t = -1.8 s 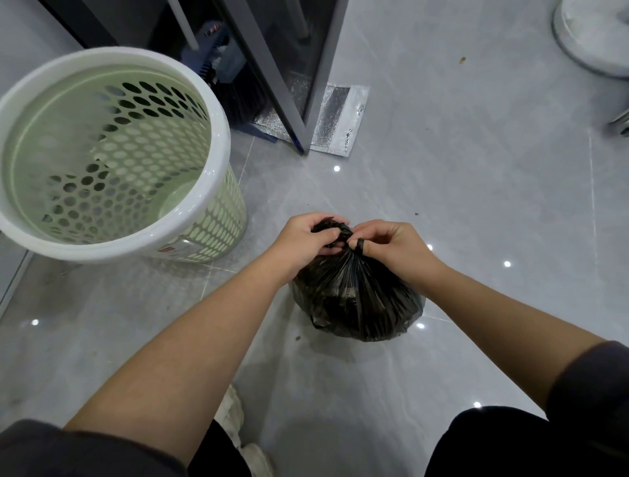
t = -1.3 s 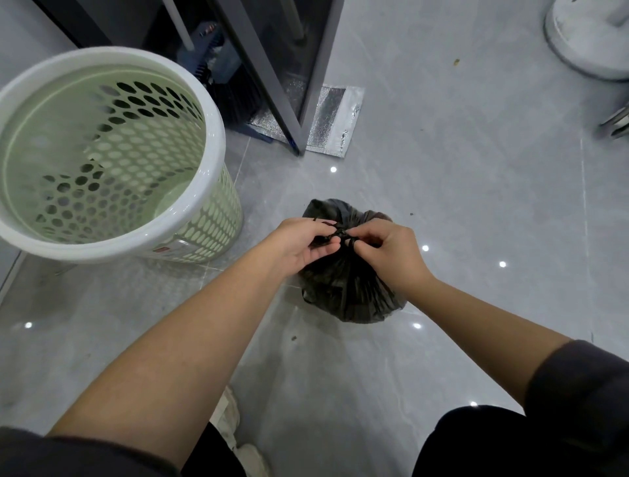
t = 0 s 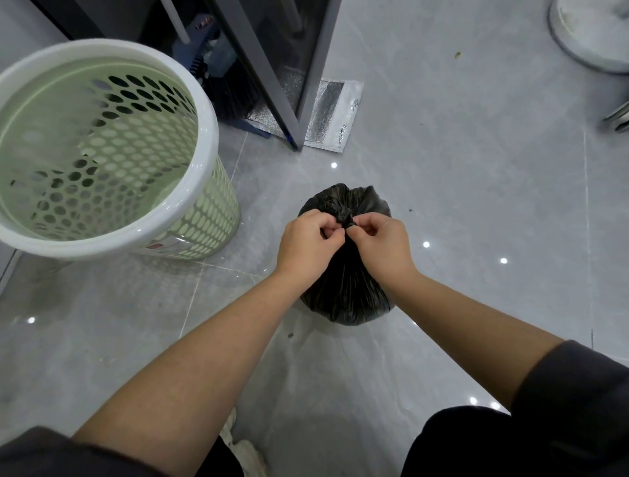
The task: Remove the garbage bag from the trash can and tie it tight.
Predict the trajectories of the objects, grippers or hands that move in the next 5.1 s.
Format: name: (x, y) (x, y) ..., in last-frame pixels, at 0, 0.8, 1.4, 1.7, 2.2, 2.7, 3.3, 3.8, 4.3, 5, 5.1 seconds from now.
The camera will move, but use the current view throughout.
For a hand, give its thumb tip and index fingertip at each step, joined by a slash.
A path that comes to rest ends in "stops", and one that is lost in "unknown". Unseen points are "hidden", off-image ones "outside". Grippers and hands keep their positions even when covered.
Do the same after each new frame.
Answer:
small black garbage bag: (345, 261) (338, 268) (344, 269) (344, 268) (337, 263) (339, 267) (420, 282) (569, 347) hidden hidden hidden
left hand: (340, 229)/(339, 234) (339, 237)/(337, 235) (336, 238)/(342, 240) (336, 235)/(340, 234) (324, 227)/(327, 228) (342, 245)/(339, 234) (430, 250)/(427, 249) (579, 316)/(573, 318) unknown
right hand: (350, 227)/(347, 223) (347, 231)/(342, 238) (348, 238)/(350, 247) (347, 237)/(352, 230) (355, 235)/(359, 240) (366, 244)/(366, 239) (451, 282)/(461, 287) (580, 365)/(616, 391) unknown

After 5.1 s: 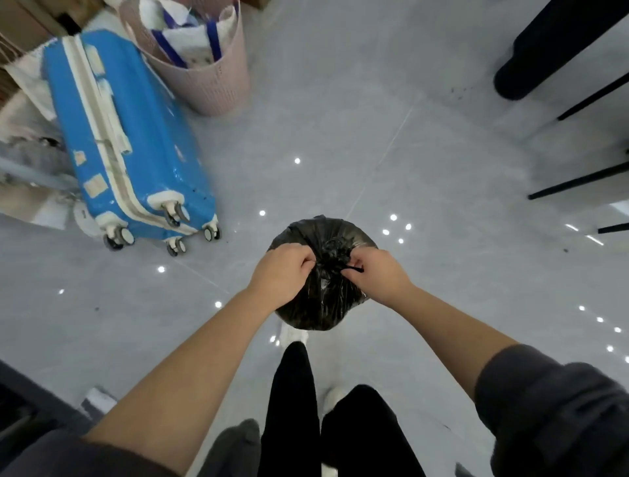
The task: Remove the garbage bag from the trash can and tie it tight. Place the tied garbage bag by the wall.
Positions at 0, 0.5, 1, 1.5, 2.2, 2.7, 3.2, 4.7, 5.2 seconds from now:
small black garbage bag: (320, 275) (385, 75) outside outside outside outside outside outside outside
left hand: (310, 256)/(313, 261) (378, 43)/(380, 50) outside outside outside outside outside outside outside
right hand: (343, 270)/(351, 271) (413, 58)/(418, 60) outside outside outside outside outside outside outside

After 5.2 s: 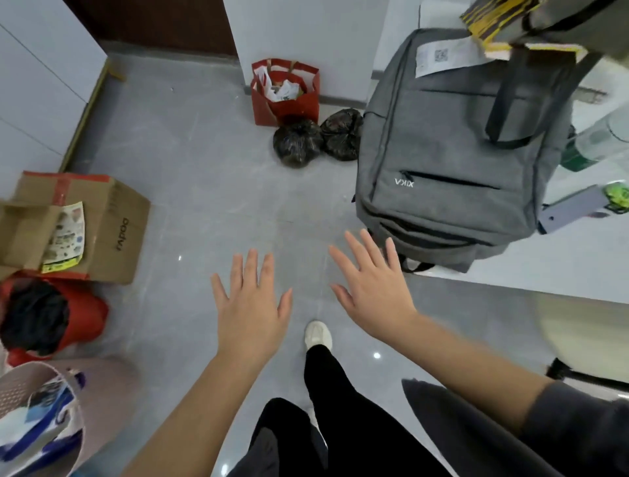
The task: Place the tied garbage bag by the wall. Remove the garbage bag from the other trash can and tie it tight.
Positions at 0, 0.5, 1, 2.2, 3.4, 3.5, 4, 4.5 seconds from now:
left hand: (288, 288)/(267, 254) outside/(385, 453) outside outside outside outside outside outside
right hand: (336, 286)/(338, 250) outside/(462, 439) outside outside outside outside outside outside

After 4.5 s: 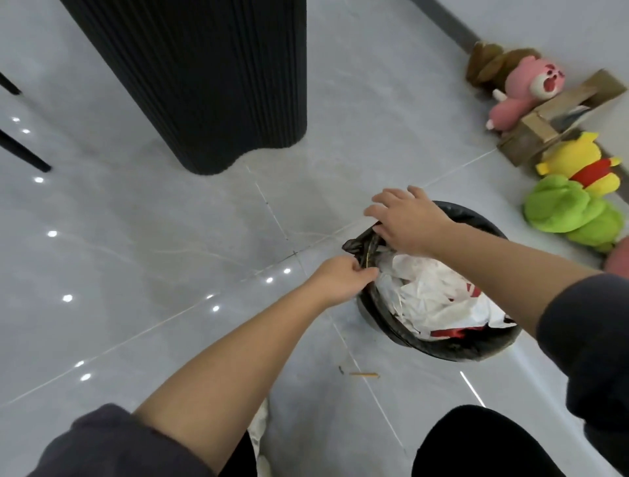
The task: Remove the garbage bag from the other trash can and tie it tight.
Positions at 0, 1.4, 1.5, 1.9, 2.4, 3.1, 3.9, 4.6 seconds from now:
black garbage bag with paper waste: (437, 287) (400, 298) (403, 297) (389, 289) (364, 280) (371, 284) (393, 263) (386, 254)
black trash can with gold rim: (425, 293) (425, 293) (425, 293) (425, 293) (342, 205) (344, 201) (361, 290) (366, 272)
left hand: (375, 268)/(361, 281) (325, 217)/(328, 223) (332, 235)/(327, 235) (301, 223)/(296, 237) (251, 240)/(255, 245) (264, 265)/(259, 283) (270, 200)/(278, 205) (324, 195)/(319, 205)
right hand: (375, 226)/(364, 210) (350, 208)/(337, 210) (360, 202)/(348, 202) (395, 193)/(392, 195) (444, 214)/(436, 222) (463, 234)/(459, 244) (468, 223)/(449, 213) (415, 234)/(432, 234)

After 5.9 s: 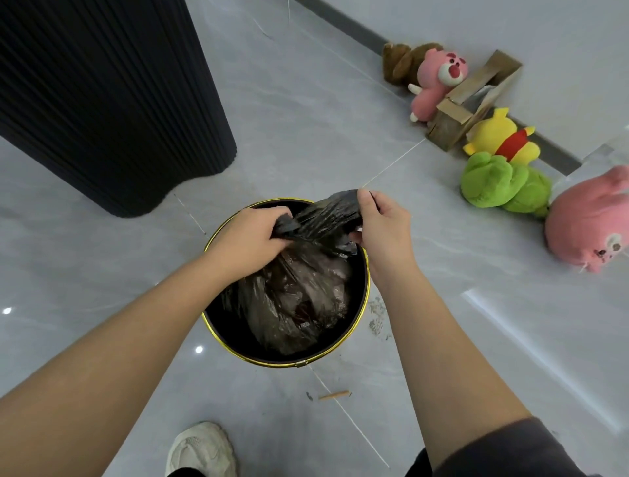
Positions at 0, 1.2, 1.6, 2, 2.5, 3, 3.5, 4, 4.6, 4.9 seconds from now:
black garbage bag with paper waste: (295, 283) (291, 280) (289, 278) (289, 278) (286, 272) (282, 269) (281, 275) (290, 299) (294, 295) (295, 292)
left hand: (295, 238)/(292, 234) (271, 219)/(275, 218) (275, 216)/(263, 226) (285, 217)/(282, 217) (270, 196)/(268, 203) (263, 189)/(267, 175) (272, 192)/(280, 186) (284, 244)/(282, 234) (246, 209)/(249, 200) (228, 275)/(225, 279)
right hand: (362, 190)/(344, 198) (317, 226)/(318, 225) (323, 210)/(311, 220) (321, 232)/(312, 233) (292, 218)/(294, 220) (315, 226)/(297, 223) (277, 220)/(263, 220) (285, 240)/(288, 233) (285, 234)/(276, 246) (298, 226)/(297, 242)

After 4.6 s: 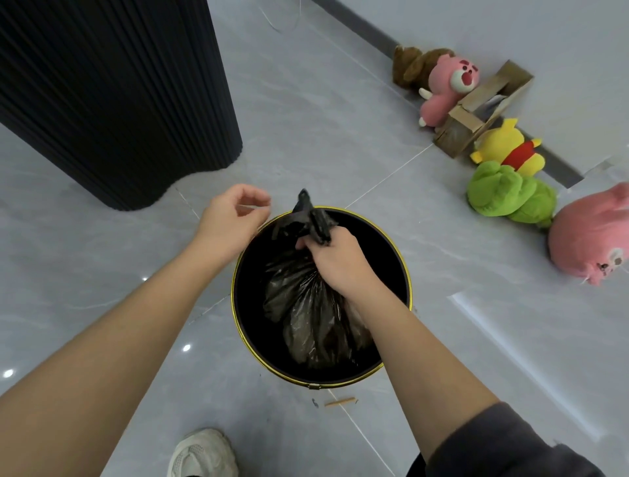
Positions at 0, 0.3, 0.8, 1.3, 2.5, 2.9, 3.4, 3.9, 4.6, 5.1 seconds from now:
black garbage bag with paper waste: (314, 303) (317, 300) (327, 276) (380, 180) (236, 304) (265, 321) (284, 326) (288, 325) (284, 317) (266, 308)
black trash can with gold rim: (321, 296) (323, 298) (327, 285) (350, 250) (364, 207) stops
left hand: (266, 210)/(270, 201) (244, 278)/(239, 282) (248, 261)/(244, 264) (301, 221)/(301, 210) (195, 265)/(203, 255) (227, 272)/(219, 243) (249, 289)/(249, 286) (251, 287)/(261, 288) (257, 278)/(252, 283) (255, 261)/(233, 280)
right hand: (306, 239)/(297, 250) (322, 231)/(322, 248) (353, 181)/(355, 197) (416, 55)/(420, 72) (245, 235)/(245, 248) (262, 269)/(267, 281) (265, 296)/(268, 291) (270, 292)/(282, 301) (270, 284)/(280, 285) (266, 276)/(279, 271)

